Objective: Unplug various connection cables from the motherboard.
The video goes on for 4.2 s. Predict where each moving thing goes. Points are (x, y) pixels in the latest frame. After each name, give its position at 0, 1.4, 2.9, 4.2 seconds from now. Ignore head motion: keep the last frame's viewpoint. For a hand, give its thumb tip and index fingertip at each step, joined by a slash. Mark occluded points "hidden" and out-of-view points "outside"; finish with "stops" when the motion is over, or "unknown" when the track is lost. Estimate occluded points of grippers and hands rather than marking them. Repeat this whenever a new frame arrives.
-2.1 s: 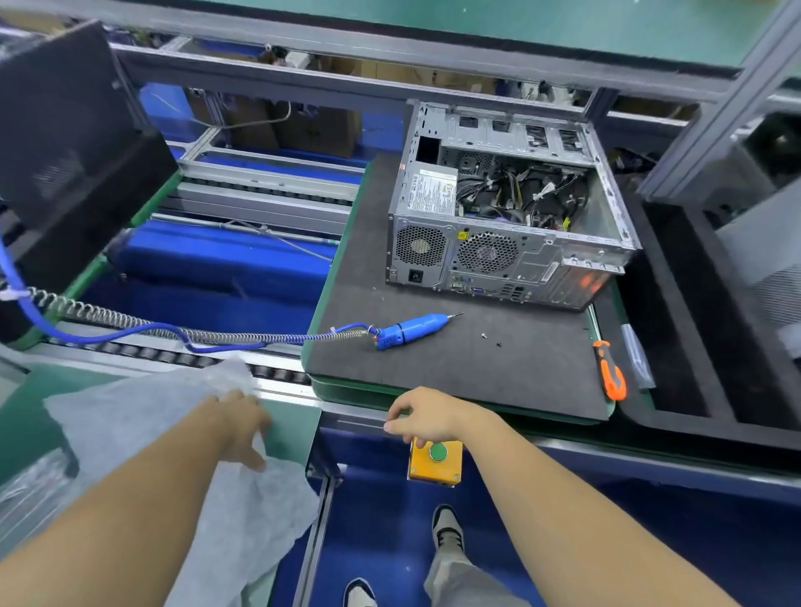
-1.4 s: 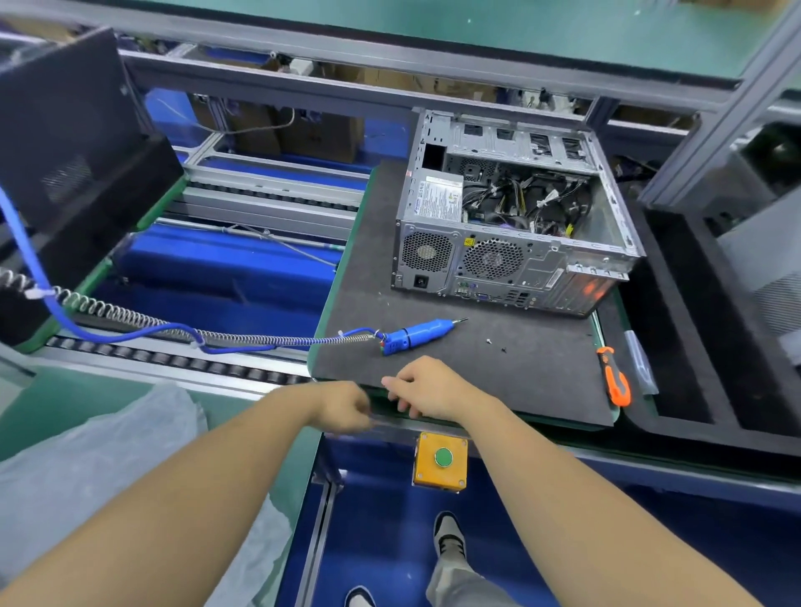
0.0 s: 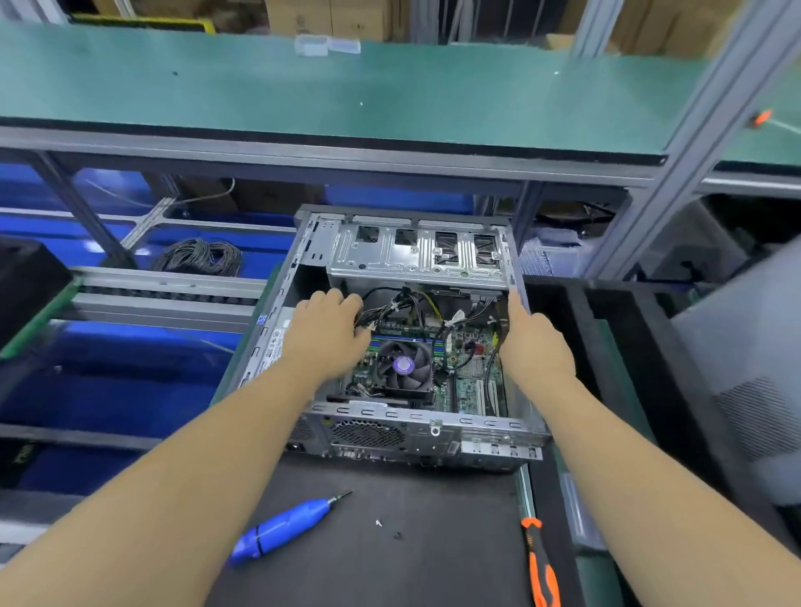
left hand: (361, 326)/(354, 309) (352, 334)/(343, 339) (346, 328)/(350, 336) (354, 331)/(352, 339)
right hand: (520, 340)/(518, 286) (554, 343)/(541, 362) (521, 307)/(506, 305) (492, 360)/(488, 359)

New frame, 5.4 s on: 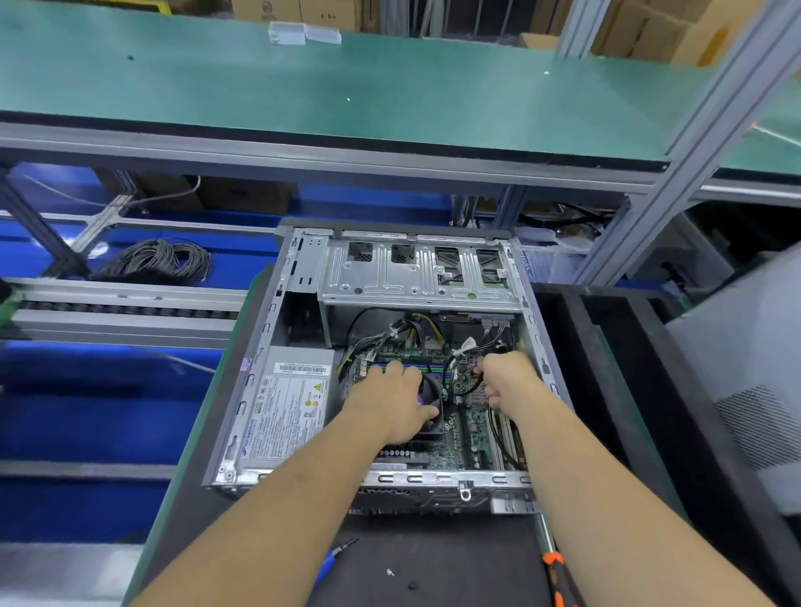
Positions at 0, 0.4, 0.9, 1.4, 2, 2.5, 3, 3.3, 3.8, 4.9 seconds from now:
black front-panel cables with white tag: (476, 352) (475, 347) (472, 347) (472, 347) (476, 345) (499, 338) stops
left hand: (435, 409)/(408, 388) (443, 403)/(407, 375) (442, 447)/(417, 371) (440, 447)/(414, 381) (438, 446)/(413, 382) (439, 449)/(415, 386) (440, 447)/(416, 377) (440, 445)/(416, 378) (440, 446)/(413, 375) (439, 447)/(412, 383)
right hand: (484, 374)/(478, 371) (477, 369)/(491, 374) (495, 369)/(483, 372) (494, 374)/(477, 374) (498, 372)/(483, 357) (435, 337)/(428, 347) (450, 356)/(445, 357) (443, 349)/(442, 346) (441, 344)/(446, 343) (444, 347)/(439, 340)

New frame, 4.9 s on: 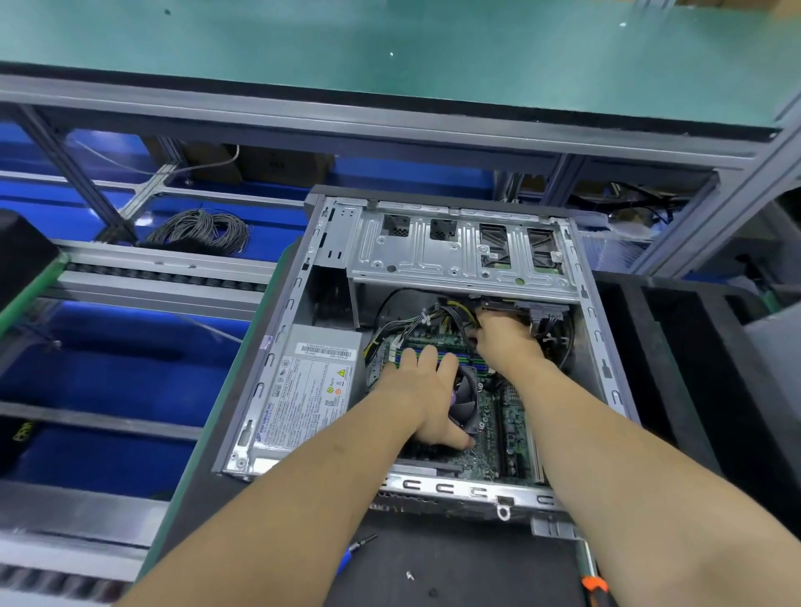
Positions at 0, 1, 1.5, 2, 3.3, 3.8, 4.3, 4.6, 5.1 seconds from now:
right hand: (482, 335)/(476, 326) (467, 332)/(474, 319) (471, 332)/(472, 338) (481, 326)/(482, 329) (458, 331)/(465, 324) (461, 331)/(465, 327) (468, 318)/(476, 309) (458, 318)/(464, 322) (450, 328)/(456, 324)

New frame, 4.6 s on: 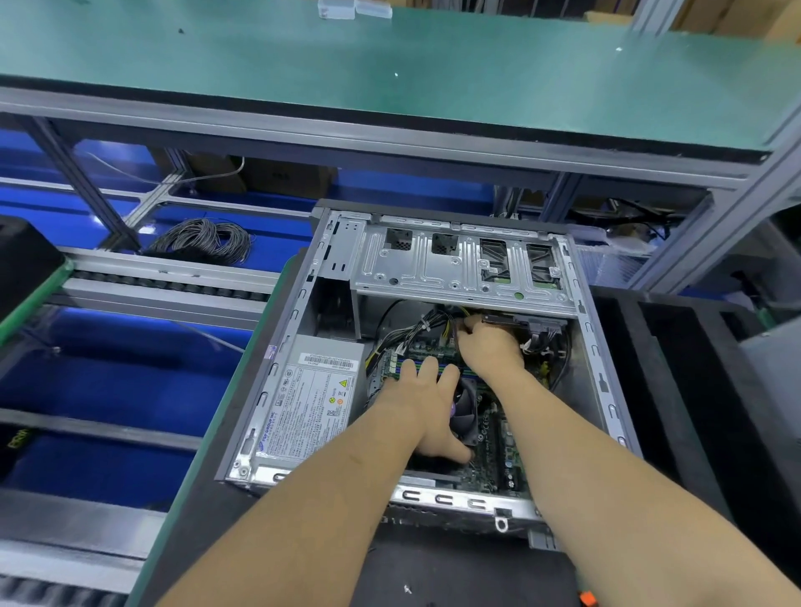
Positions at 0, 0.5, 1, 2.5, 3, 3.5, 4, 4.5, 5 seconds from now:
black and yellow power cable bundle: (423, 324) (423, 324) (423, 324) (399, 321) (387, 324) (386, 320) (391, 320) (401, 320) (419, 319)
left hand: (465, 460)/(448, 382) (466, 460)/(449, 383) (466, 460)/(449, 381) (469, 454)/(450, 373) (449, 440)/(448, 393) (460, 445)/(450, 387) (467, 454)/(449, 380) (469, 457)/(451, 376) (432, 375)/(405, 365)
right hand: (457, 331)/(463, 335) (450, 341)/(455, 337) (453, 334)/(456, 329) (415, 344)/(408, 344) (399, 346)/(402, 345) (389, 338)/(405, 344) (401, 332)/(388, 320) (428, 332)/(404, 333) (451, 349)/(431, 343)

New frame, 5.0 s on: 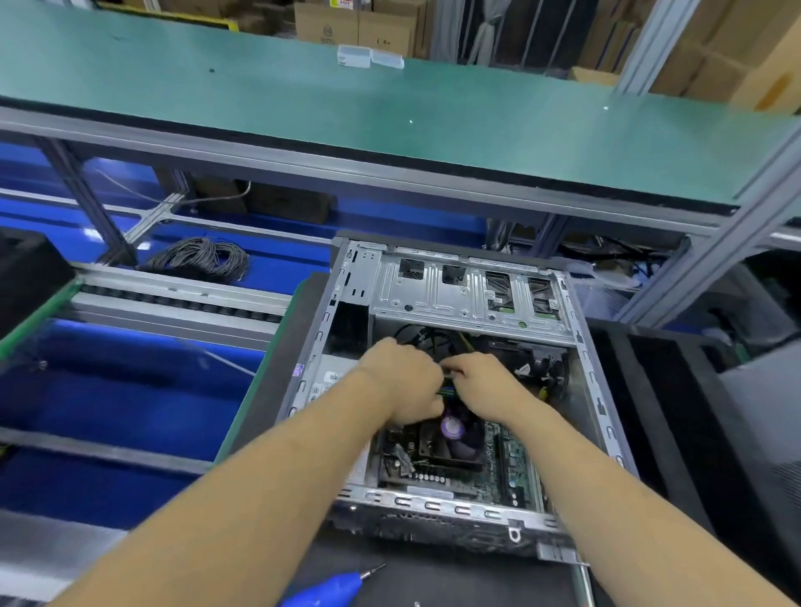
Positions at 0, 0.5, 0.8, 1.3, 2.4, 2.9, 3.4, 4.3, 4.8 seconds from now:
black and yellow power cable bundle: (429, 344) (400, 346) stops
left hand: (444, 397)/(418, 387) (386, 348)/(364, 365) (386, 346)/(364, 364) (386, 346)/(365, 364) (391, 347)/(365, 368) (389, 350)/(364, 368) (386, 351)/(368, 367) (396, 353)/(381, 372) (394, 348)/(378, 370)
right hand: (458, 373)/(439, 367) (432, 359)/(405, 345) (428, 360)/(404, 347) (403, 426)/(411, 418) (413, 378)/(401, 359) (422, 420)/(418, 424) (417, 477)/(426, 493) (429, 474)/(414, 482) (434, 471)/(436, 482)

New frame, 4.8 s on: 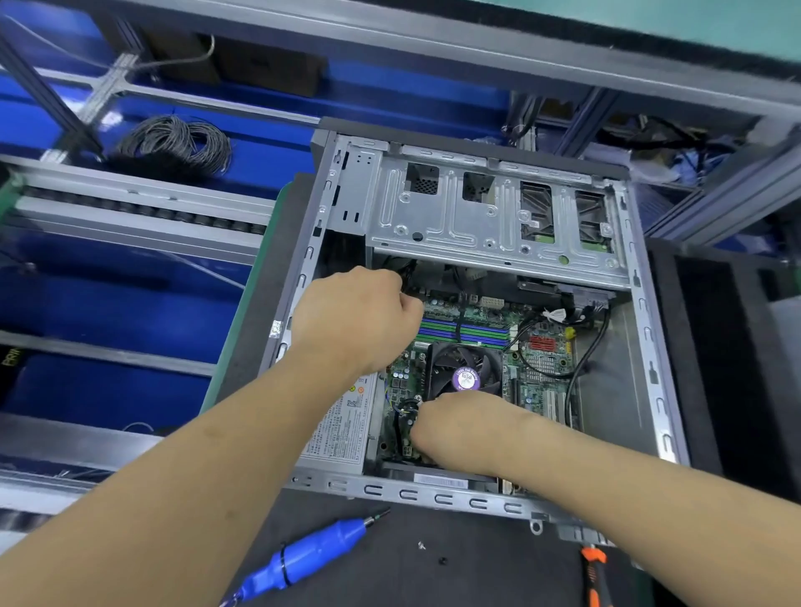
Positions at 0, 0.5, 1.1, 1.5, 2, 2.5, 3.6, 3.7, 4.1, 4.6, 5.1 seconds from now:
right hand: (443, 425)/(446, 441) (446, 423)/(451, 434) (496, 404)/(484, 421) (509, 478)/(547, 473) (517, 443)/(519, 447) (509, 438)/(514, 445) (501, 437)/(504, 442) (503, 437)/(508, 446) (505, 444)/(514, 451) (509, 444)/(522, 461) (511, 449)/(523, 467)

